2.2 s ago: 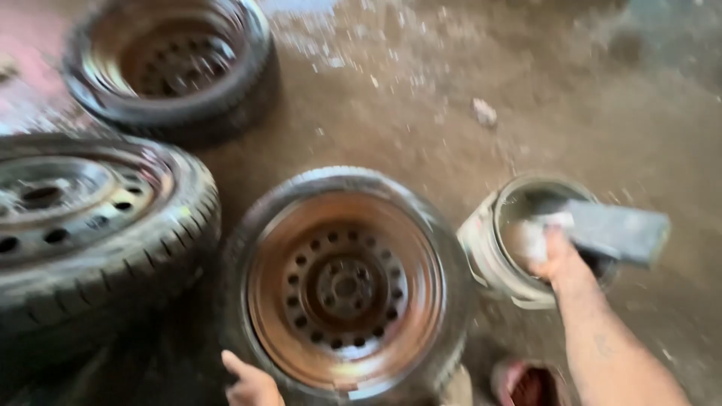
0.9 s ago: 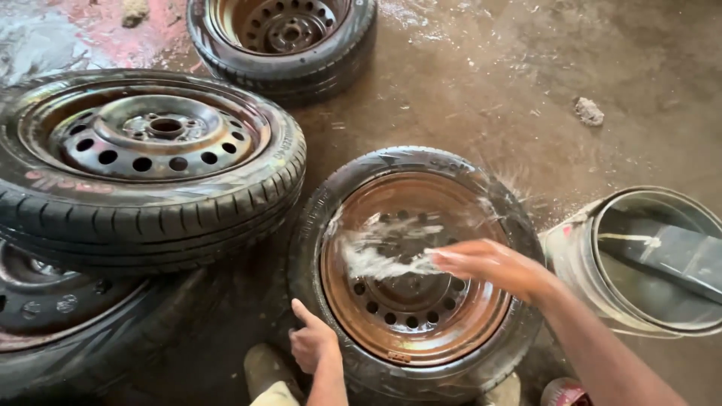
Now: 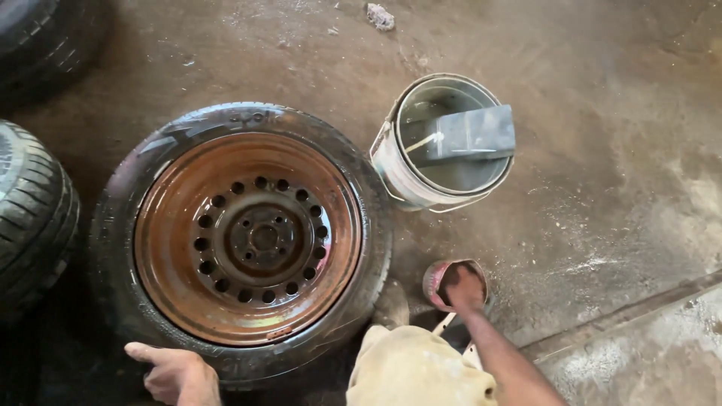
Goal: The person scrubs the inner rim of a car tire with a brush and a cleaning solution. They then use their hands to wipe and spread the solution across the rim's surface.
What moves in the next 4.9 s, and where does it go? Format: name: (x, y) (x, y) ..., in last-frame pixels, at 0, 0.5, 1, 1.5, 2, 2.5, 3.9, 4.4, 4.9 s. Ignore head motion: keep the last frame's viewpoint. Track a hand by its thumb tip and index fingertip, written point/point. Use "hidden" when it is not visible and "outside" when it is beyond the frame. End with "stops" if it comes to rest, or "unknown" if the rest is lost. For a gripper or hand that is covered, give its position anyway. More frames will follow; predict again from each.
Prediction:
reddish-brown scrub pad: (451, 282) (485, 268) (434, 240) (205, 159) (282, 280) (226, 287) (255, 176) (256, 286) (243, 221)
left hand: (127, 345)/(176, 369) (142, 343)/(184, 369) (128, 354)/(170, 374) (135, 351)/(167, 376) (137, 344)/(172, 368) stops
right hand: (452, 280)/(461, 268) (507, 254)/(493, 246) (415, 237)/(410, 216) (195, 175)/(202, 158) (278, 265)/(275, 268) (233, 269)/(233, 263) (258, 190)/(266, 190) (280, 272)/(264, 276) (277, 229)/(255, 216)

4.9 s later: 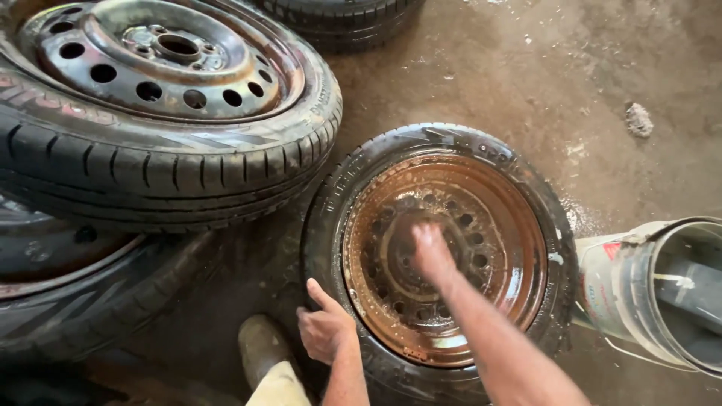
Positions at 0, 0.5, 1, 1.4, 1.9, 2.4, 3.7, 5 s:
reddish-brown scrub pad: (420, 232) (400, 220) (440, 308) (462, 170) (416, 326) (478, 180) (362, 280) outside
right hand: (431, 254)/(419, 230) (408, 248)/(401, 238) (433, 284)/(442, 274) (443, 174)/(442, 175) (411, 329)/(400, 319) (481, 223)/(454, 195) (370, 283)/(371, 273) (601, 370)/(587, 336)

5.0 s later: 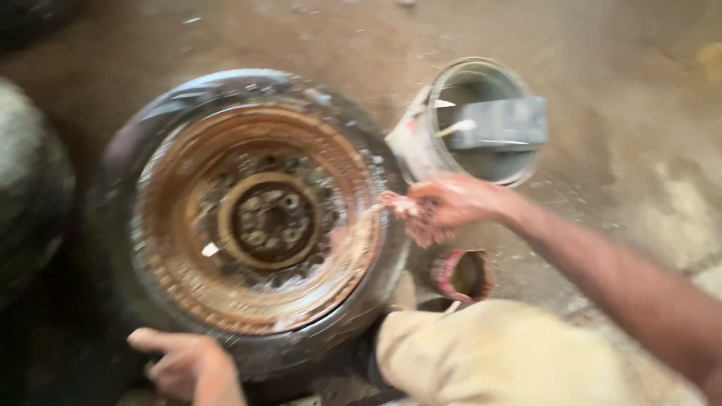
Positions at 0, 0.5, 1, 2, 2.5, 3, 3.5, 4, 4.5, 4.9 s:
reddish-brown scrub pad: (415, 215) (501, 240) (477, 250) stops
dark grey sandpaper sheet: hidden (478, 316) (478, 316) (475, 306) (607, 258) (480, 270) (644, 343) (631, 246) (601, 382) outside
right hand: (434, 241)/(417, 218) (498, 263)/(497, 252) (483, 329)/(492, 314) (464, 343)/(470, 323) (503, 235)/(509, 226) (474, 154)/(456, 127) (579, 227)/(499, 169) (543, 213)/(465, 171) (497, 315)/(441, 248) (653, 393)/(606, 261)

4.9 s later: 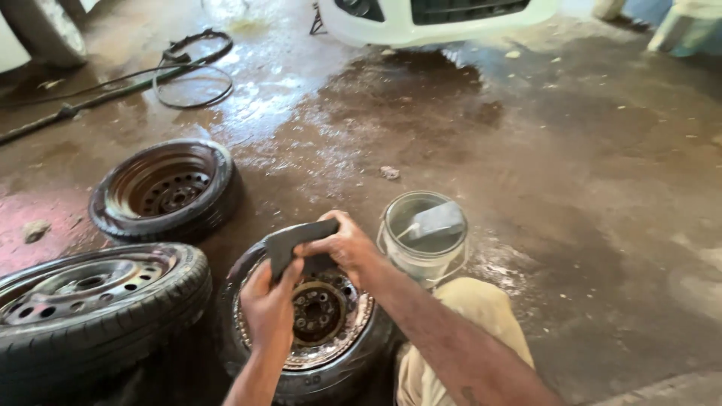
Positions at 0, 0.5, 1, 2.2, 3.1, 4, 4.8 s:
dark grey sandpaper sheet: (300, 245) (440, 198) hidden (294, 286) (306, 279) (305, 293) (307, 299)
left hand: (297, 269)/(299, 259) (299, 351)/(286, 334) (243, 383)/(231, 387) (287, 271)/(281, 273) (302, 278)/(302, 275) (301, 272)/(296, 271) (310, 270)/(306, 267)
right hand: (304, 243)/(320, 220) (437, 196)/(435, 179) (429, 224)/(430, 227) (284, 286)/(283, 267) (301, 268)/(295, 254) (308, 267)/(307, 270) (308, 272)/(308, 274)

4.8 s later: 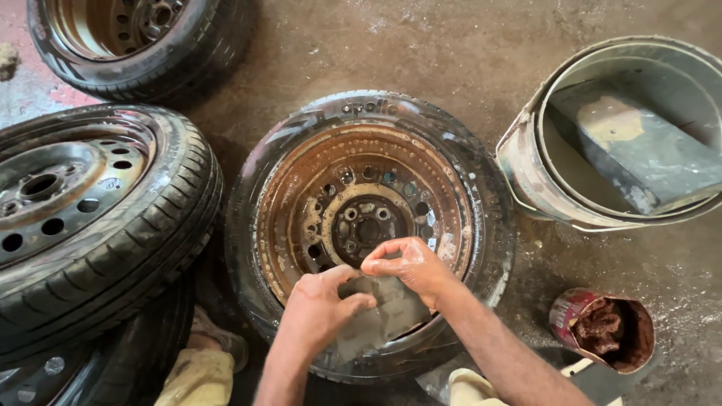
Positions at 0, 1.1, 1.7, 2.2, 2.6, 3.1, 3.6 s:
dark grey sandpaper sheet: (367, 316) (354, 275) (346, 281) (294, 273) (412, 290) (420, 297) (418, 291)
small grey sandpaper piece: hidden (387, 250) (394, 251) (471, 216) (544, 282) stops
left hand: (371, 288)/(364, 277) (371, 291)/(366, 282) (363, 275)/(363, 268) (336, 274)/(322, 268) (402, 288)/(391, 257) (402, 321)/(425, 264) (422, 290)/(421, 269)
right hand: (369, 270)/(368, 268) (385, 258)/(381, 246) (382, 248)/(378, 245) (446, 233)/(445, 226) (519, 277)/(529, 262) (439, 298)/(434, 277) (441, 292)/(427, 271)

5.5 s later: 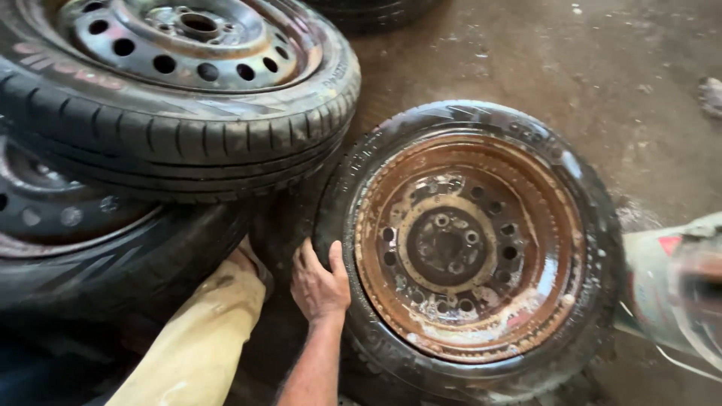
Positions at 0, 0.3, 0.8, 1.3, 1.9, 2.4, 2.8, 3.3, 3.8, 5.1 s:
dark grey sandpaper sheet: hidden (385, 248) (374, 247) (373, 280) (393, 300) (411, 317) hidden hidden hidden (382, 194)
right hand: (604, 285)/(599, 265) (402, 271)/(388, 254) (386, 268)/(376, 243) (397, 310)/(371, 284) (422, 321)/(397, 308) (423, 320)/(391, 299) (402, 298)/(376, 267) (401, 294)/(379, 261) (397, 287)/(383, 257) (382, 232)/(383, 206)

